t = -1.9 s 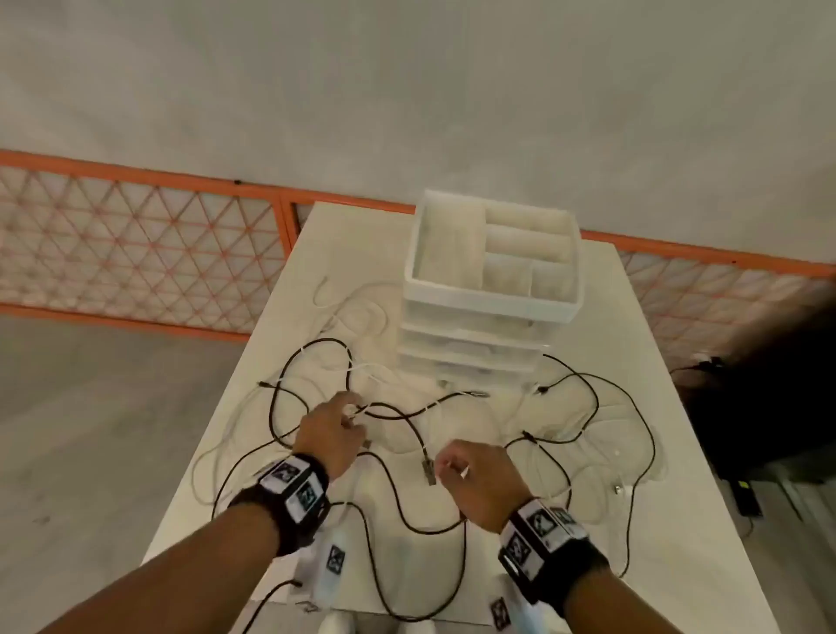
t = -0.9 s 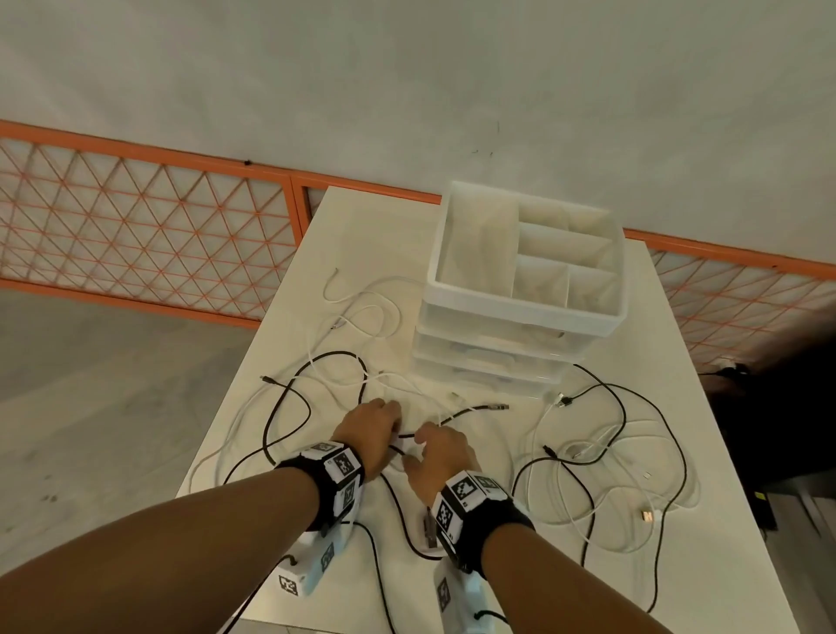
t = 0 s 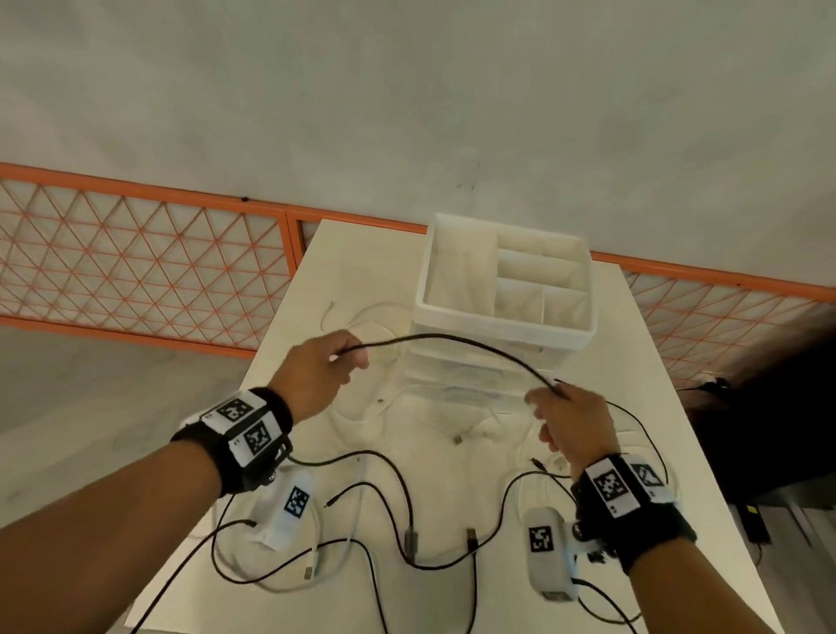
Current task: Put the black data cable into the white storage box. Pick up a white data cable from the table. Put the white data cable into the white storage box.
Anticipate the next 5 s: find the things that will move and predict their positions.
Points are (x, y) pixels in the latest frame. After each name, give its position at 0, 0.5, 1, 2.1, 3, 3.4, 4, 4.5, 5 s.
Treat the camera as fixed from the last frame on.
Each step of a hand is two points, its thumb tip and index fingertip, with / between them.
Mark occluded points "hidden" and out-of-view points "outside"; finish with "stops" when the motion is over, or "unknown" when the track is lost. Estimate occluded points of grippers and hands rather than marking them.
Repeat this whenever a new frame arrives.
thick black data cable: (444, 336) (507, 306) (527, 375) (516, 434) (479, 523) (460, 471) (477, 442) (457, 463) (491, 394)
black data cable: (438, 566) (438, 566) (438, 566) (438, 566) (438, 566) (435, 538) (509, 372) (523, 391) (561, 320)
left hand: (358, 351)/(363, 365) (476, 338)/(480, 359) (479, 389)/(479, 414) (480, 431)/(485, 437) (380, 461)/(396, 477) (371, 405)/(385, 419) (409, 366)/(411, 380) (399, 406)/(380, 414) (412, 311)/(422, 320)
right hand: (531, 396)/(534, 414) (501, 334)/(494, 306) (567, 331)/(563, 339) (547, 412)/(539, 378) (478, 545)/(472, 507) (445, 530)/(438, 527) (571, 392)/(566, 398) (642, 339)/(633, 344) (603, 312)/(578, 306)

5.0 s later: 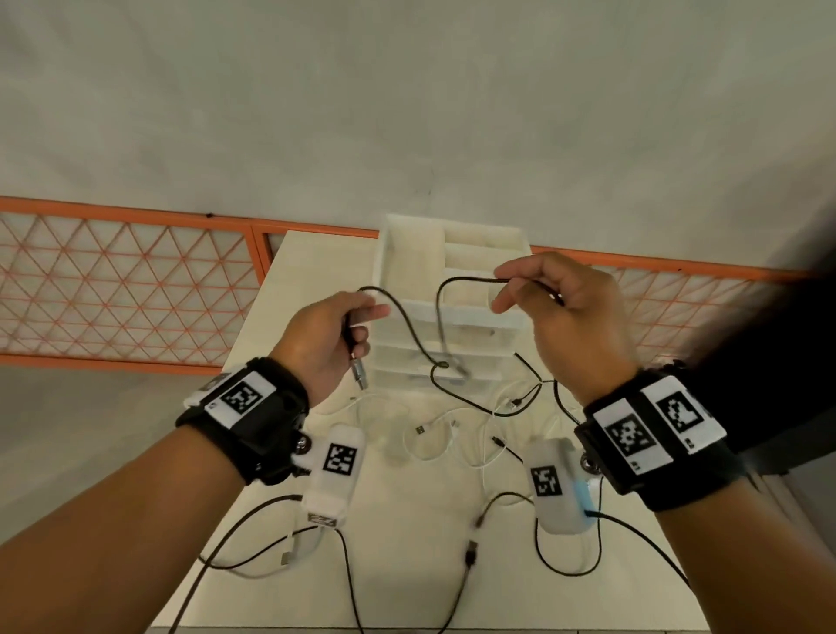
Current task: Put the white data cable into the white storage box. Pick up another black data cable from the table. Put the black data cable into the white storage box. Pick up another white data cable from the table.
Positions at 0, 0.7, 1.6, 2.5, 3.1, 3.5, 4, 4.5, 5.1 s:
thick black data cable: (438, 366) (448, 368) (432, 392) (449, 396) (453, 411) (430, 381) (513, 376) (432, 379) (432, 377)
black data cable: (464, 278) (465, 270) (494, 276) (452, 402) (460, 428) (434, 398) hidden hidden hidden
black USB cable: (353, 588) (353, 588) (353, 588) (353, 588) outside (403, 543) (388, 481) (445, 324) (482, 290)
left hand: (363, 298)/(372, 305) (380, 289)/(395, 319) (369, 309)/(385, 330) (372, 429)/(383, 451) (370, 428)/(382, 441) (366, 402)/(379, 409) (389, 382)/(394, 395) (378, 339)/(369, 366) (363, 341)/(351, 354)
right hand: (519, 281)/(497, 278) (544, 285)/(528, 288) (593, 251)/(597, 244) (491, 372)/(500, 374) (459, 578)/(477, 574) (436, 449)/(434, 450) (378, 406)/(392, 382) (498, 343)/(496, 366) (550, 251)/(566, 253)

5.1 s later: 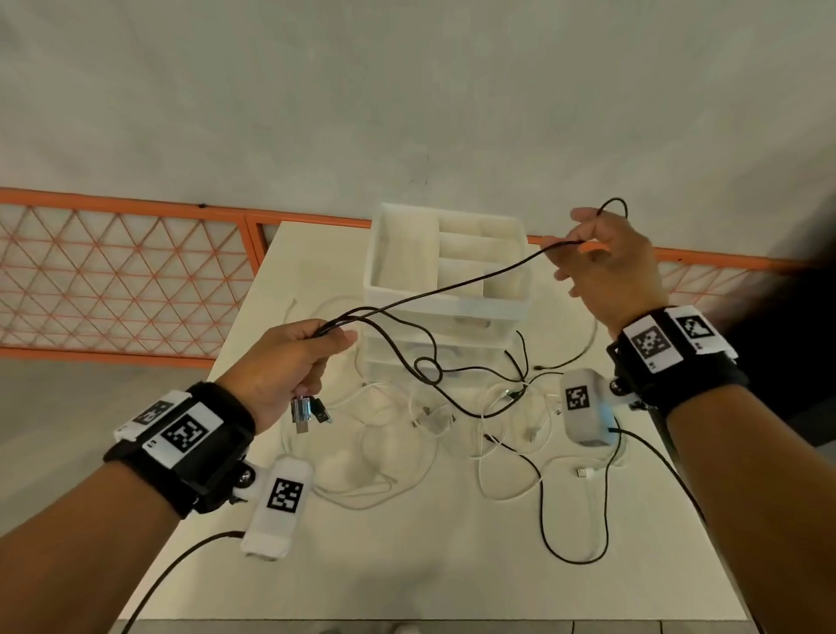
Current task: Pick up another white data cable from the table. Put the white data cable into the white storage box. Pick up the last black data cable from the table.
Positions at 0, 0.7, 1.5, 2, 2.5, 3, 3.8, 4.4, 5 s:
thick black data cable: (425, 370) (454, 343) (472, 313) (456, 399) (444, 399) (456, 393) (463, 397) (423, 375) (366, 316)
black USB cable: (470, 280) (454, 343) (481, 302) hidden hidden hidden hidden hidden hidden
thin black data cable: (575, 562) (575, 562) (575, 562) (575, 562) (575, 562) (575, 562) (505, 568) (472, 330) (401, 428)
white data cable: (522, 486) (522, 486) (522, 486) (522, 486) (522, 486) (522, 486) (522, 486) (521, 355) (436, 412)
left hand: (353, 333)/(342, 346) (436, 304)/(434, 340) (375, 376)/(364, 406) (384, 393)/(391, 414) (380, 441)/(394, 454) (376, 410)/(386, 416) (385, 409)/(394, 410) (354, 362)/(363, 371) (335, 329)/(344, 327)
right hand: (546, 240)/(562, 242) (418, 385)/(434, 390) (553, 239)/(575, 235) (512, 387)/(503, 351) (456, 422)/(447, 385) (502, 490)/(507, 462) (550, 480)/(538, 468) (514, 313)/(505, 313) (409, 360)/(407, 376)

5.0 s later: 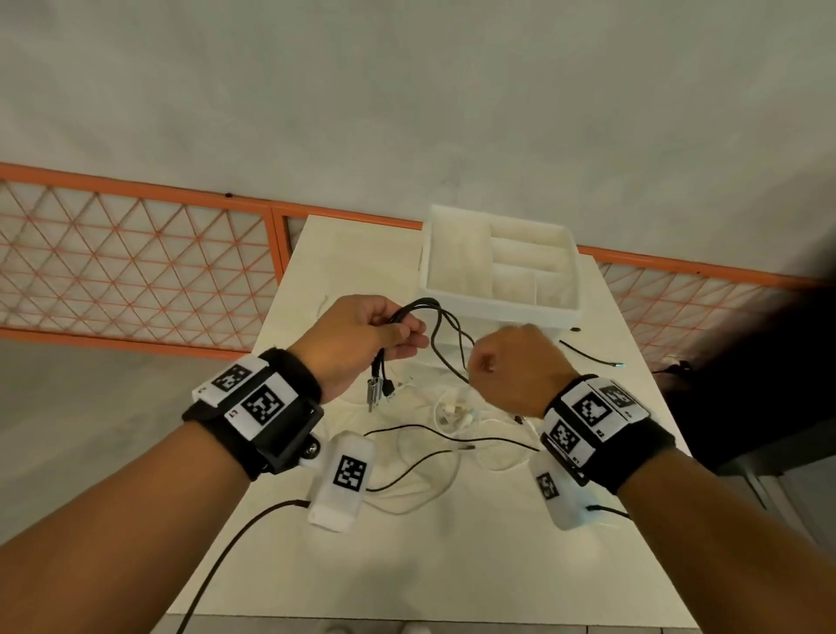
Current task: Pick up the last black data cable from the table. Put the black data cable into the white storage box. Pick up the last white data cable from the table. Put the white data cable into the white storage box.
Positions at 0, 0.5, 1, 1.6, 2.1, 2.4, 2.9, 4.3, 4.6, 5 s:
thick black data cable: (438, 320) (464, 361) (489, 360) (487, 376) (483, 367) (485, 369) (535, 317) (486, 376) (483, 382) (468, 372)
thin black data cable: (438, 434) (438, 434) (438, 434) (438, 434) (438, 434) (438, 434) (438, 434) (438, 434) (438, 434) (456, 432)
white data cable: (503, 418) (482, 326) (554, 303) (583, 330) (557, 291) (489, 305) (541, 319) hidden hidden hidden
white data cable: hidden hidden (628, 473) (628, 473) (628, 473) (628, 473) (628, 473) (628, 473) (602, 412) (555, 337)
left hand: (405, 331)/(416, 329) (451, 320)/(460, 326) (440, 262)/(436, 294) (428, 282)/(431, 307) (411, 255)/(412, 285) (425, 274)/(433, 304) (529, 279)/(502, 323) (426, 349)/(427, 363) (437, 360)/(437, 371) (420, 352)/(421, 362)
right hand: (476, 365)/(472, 381) (448, 342)/(475, 321) (587, 296)/(582, 309) (650, 259)/(625, 284) (649, 280)/(643, 281) (604, 392)/(590, 358) (531, 356)/(538, 370) (500, 450)/(504, 423) (470, 429)/(463, 416) (506, 357)/(502, 358)

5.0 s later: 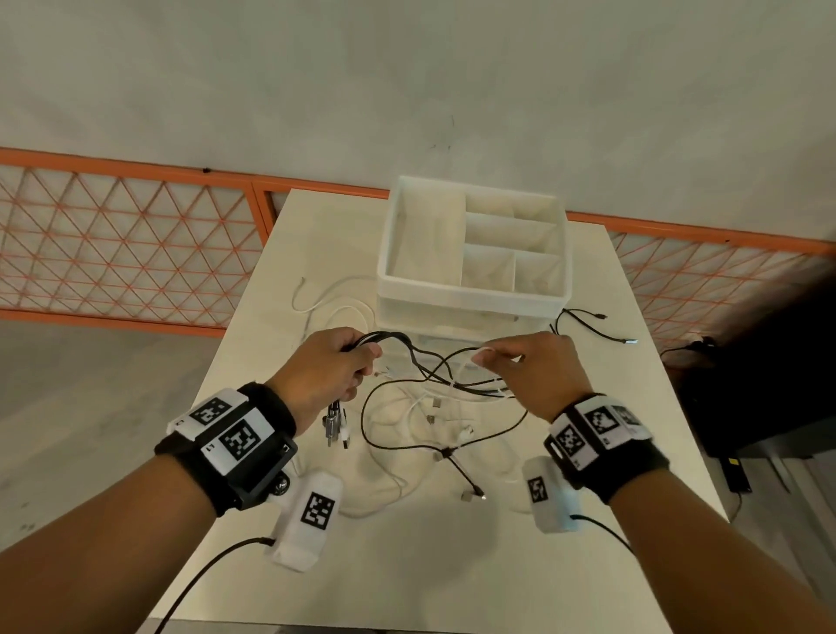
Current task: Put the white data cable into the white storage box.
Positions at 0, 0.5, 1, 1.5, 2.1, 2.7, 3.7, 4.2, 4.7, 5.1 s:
thick black data cable: (431, 371) (448, 345) (435, 381) (451, 310) (450, 366) (442, 370) (464, 355) (468, 390) (435, 362) (444, 352)
thin black data cable: (405, 444) (426, 471) stops
white data cable: (464, 366) (410, 273) (459, 322) (472, 384) (478, 300) (486, 253) (517, 356) (593, 430) hidden hidden
long white data cable: hidden hidden (456, 443) (456, 443) (456, 443) (456, 443) (456, 443) (456, 443) (485, 390) (502, 336)
left hand: (375, 349)/(377, 360) (412, 307)/(420, 315) (364, 327)/(373, 340) (450, 290)/(454, 298) (415, 303)/(420, 316) (380, 300)/(389, 321) (430, 346)/(418, 391) (382, 360)/(387, 389) (360, 325)/(370, 346) (382, 312)/(394, 320)
right hand: (477, 352)/(475, 352) (456, 285)/(474, 321) (588, 320)/(577, 310) (480, 375)/(461, 368) (591, 316)/(563, 291) (609, 258)/(612, 257) (483, 355)/(485, 355) (462, 452)/(458, 437) (495, 344)/(485, 316) (521, 317)/(511, 303)

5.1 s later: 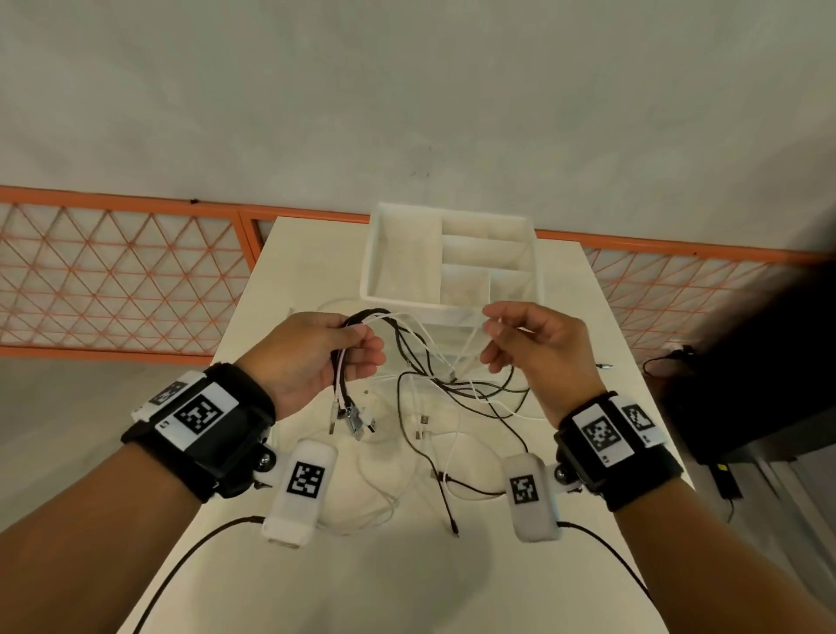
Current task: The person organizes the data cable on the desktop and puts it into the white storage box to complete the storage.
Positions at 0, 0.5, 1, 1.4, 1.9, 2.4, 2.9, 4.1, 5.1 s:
thick black data cable: (425, 366) (412, 322) (411, 360) (413, 338) (398, 358) (403, 364) (425, 345) (447, 412) (437, 374)
long white data cable: (470, 346) (406, 363) (433, 311) (422, 294) (441, 220) (463, 194) (454, 274) (511, 293) (466, 305)
left hand: (364, 330)/(375, 338) (410, 331)/(414, 346) (366, 291)/(374, 311) (311, 235)/(315, 257) (310, 259)/(320, 282) (322, 263)/(313, 285) (327, 226)/(327, 243) (412, 395)/(398, 389) (404, 279)/(407, 322)
right hand: (495, 330)/(485, 317) (407, 368)/(403, 371) (460, 351)/(452, 365) (503, 357)/(516, 383) (626, 222)/(602, 246) (611, 237)/(588, 262) (514, 403)/(520, 405) (575, 284)/(554, 290) (521, 304)/(526, 274)

